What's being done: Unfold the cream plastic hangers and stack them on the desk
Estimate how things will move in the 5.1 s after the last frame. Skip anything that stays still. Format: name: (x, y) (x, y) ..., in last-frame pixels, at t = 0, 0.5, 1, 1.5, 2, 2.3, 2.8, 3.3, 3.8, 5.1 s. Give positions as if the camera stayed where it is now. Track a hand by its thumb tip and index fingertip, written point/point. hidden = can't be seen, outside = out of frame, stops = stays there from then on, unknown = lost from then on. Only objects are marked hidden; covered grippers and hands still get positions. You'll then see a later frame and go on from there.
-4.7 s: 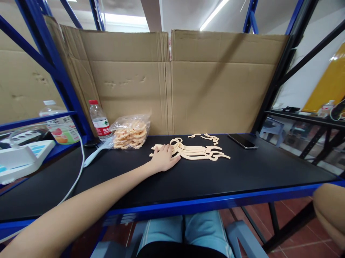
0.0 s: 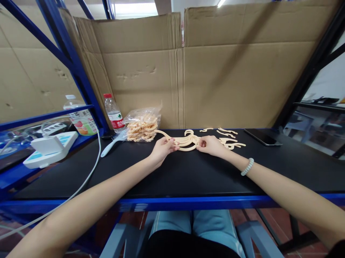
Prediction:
cream plastic hanger: (197, 145) (202, 142) (209, 138) (208, 139) (208, 140) (207, 141) (206, 137) (201, 150) (199, 150) (198, 149)
cream hanger end piece: (167, 136) (163, 132) (164, 136) (166, 138) (168, 139) (165, 138) (161, 137) (162, 145) (156, 147) (153, 150)
left hand: (174, 140)/(175, 140) (174, 141)/(173, 134) (175, 145)/(173, 145) (176, 148)/(171, 147) (177, 150)/(172, 151) (176, 150)/(169, 148) (181, 155)/(181, 153) (179, 160)/(186, 159) (177, 158)/(180, 154) (178, 153)/(179, 154)
right hand: (199, 147)/(201, 148) (202, 146)/(200, 142) (203, 142)/(201, 143) (201, 143)/(201, 145) (201, 144)/(200, 148) (199, 145)/(200, 150) (203, 134)/(205, 135) (201, 149)/(202, 142) (199, 151)/(199, 148) (218, 154)/(220, 152)

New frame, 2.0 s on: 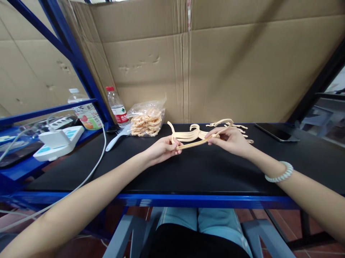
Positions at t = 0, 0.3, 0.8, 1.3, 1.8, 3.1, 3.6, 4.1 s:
cream plastic hanger: (217, 135) (216, 135) (215, 131) (208, 145) (205, 145) stops
cream hanger end piece: (173, 133) (169, 132) (165, 131) (166, 139) (160, 142) (157, 145) (157, 143) (169, 144)
left hand: (182, 145)/(177, 146) (181, 145)/(174, 142) (187, 150)/(186, 148) (184, 156)/(191, 154) (181, 153)/(185, 149) (183, 148)/(184, 149) (179, 144)/(184, 145) (166, 138)/(170, 139)
right hand: (208, 139)/(207, 143) (207, 140)/(207, 145) (210, 127)/(213, 129) (207, 144)/(209, 137) (205, 146)/(205, 143) (226, 150)/(228, 147) (226, 147)/(228, 145) (244, 127)/(242, 128)

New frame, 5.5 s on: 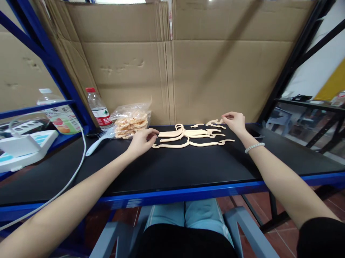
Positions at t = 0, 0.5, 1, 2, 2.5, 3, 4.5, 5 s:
cream plastic hanger: (184, 135) (184, 135) (184, 135) (201, 124) (199, 127) (194, 130) (191, 132) (194, 129)
cream hanger end piece: (215, 121) (169, 139) (151, 131) (149, 130) (148, 132) (151, 132) (143, 136) hidden
left hand: (157, 137)/(160, 134) (175, 143)/(172, 146) (164, 138)/(161, 141) (164, 138)/(162, 137) (165, 139)/(161, 138) (166, 142)/(162, 141) (162, 141)/(155, 139) (168, 146)/(169, 139)
right hand: (222, 118)/(221, 118) (176, 139)/(177, 138) (195, 137)/(195, 139) (199, 127)/(197, 127) (197, 127)/(193, 127) (194, 131)/(197, 138) (190, 133)/(187, 134) (191, 129)/(194, 128)

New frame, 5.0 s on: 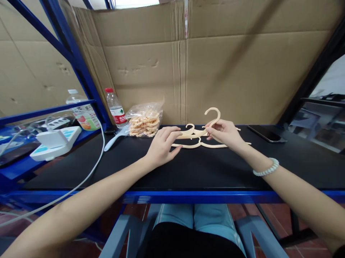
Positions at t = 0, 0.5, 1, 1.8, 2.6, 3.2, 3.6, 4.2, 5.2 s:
cream plastic hanger: (208, 129) (201, 144) stops
left hand: (180, 146)/(181, 138) (175, 151)/(175, 151) (171, 147)/(176, 148) (160, 135)/(166, 133) (171, 148)/(171, 145) (170, 142)/(171, 139) (167, 139)/(167, 139) (164, 137)/(166, 137) (168, 141)/(170, 142)
right hand: (205, 129)/(207, 128) (203, 144)/(201, 132) (216, 153)/(211, 147) (223, 141)/(220, 139) (228, 146)/(225, 143) (228, 127)/(226, 128) (232, 125)/(229, 127) (238, 123)/(235, 123) (238, 130)/(233, 131)

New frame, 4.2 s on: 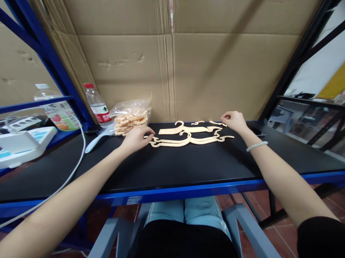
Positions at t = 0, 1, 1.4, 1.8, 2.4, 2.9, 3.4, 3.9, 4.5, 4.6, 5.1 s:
cream plastic hanger: (183, 129) (183, 129) (183, 129) (183, 129) (183, 129) (183, 129) (184, 129) (189, 118) (193, 119) (193, 120) (192, 126)
cream hanger end piece: (218, 123) (217, 123) (218, 123) (194, 112) (149, 125) (143, 123) (141, 127) (136, 127) (140, 125) (141, 126) (146, 130)
left hand: (152, 135)/(154, 136) (157, 140)/(159, 141) (158, 140)/(160, 141) (166, 141)/(168, 136) (161, 127)/(159, 131) (161, 129)/(155, 131) (164, 135)/(161, 133) (160, 131)/(158, 129) (161, 134)/(156, 134) (161, 135)/(155, 135) (160, 139)/(154, 137)
right hand: (224, 119)/(221, 120) (225, 126)/(220, 127) (223, 125)/(219, 125) (203, 120)/(199, 116) (191, 131)/(188, 131) (196, 132)/(195, 133) (195, 132)/(195, 133) (200, 124)/(197, 120) (201, 126)/(198, 124) (200, 126)/(197, 125) (194, 130)/(195, 135)

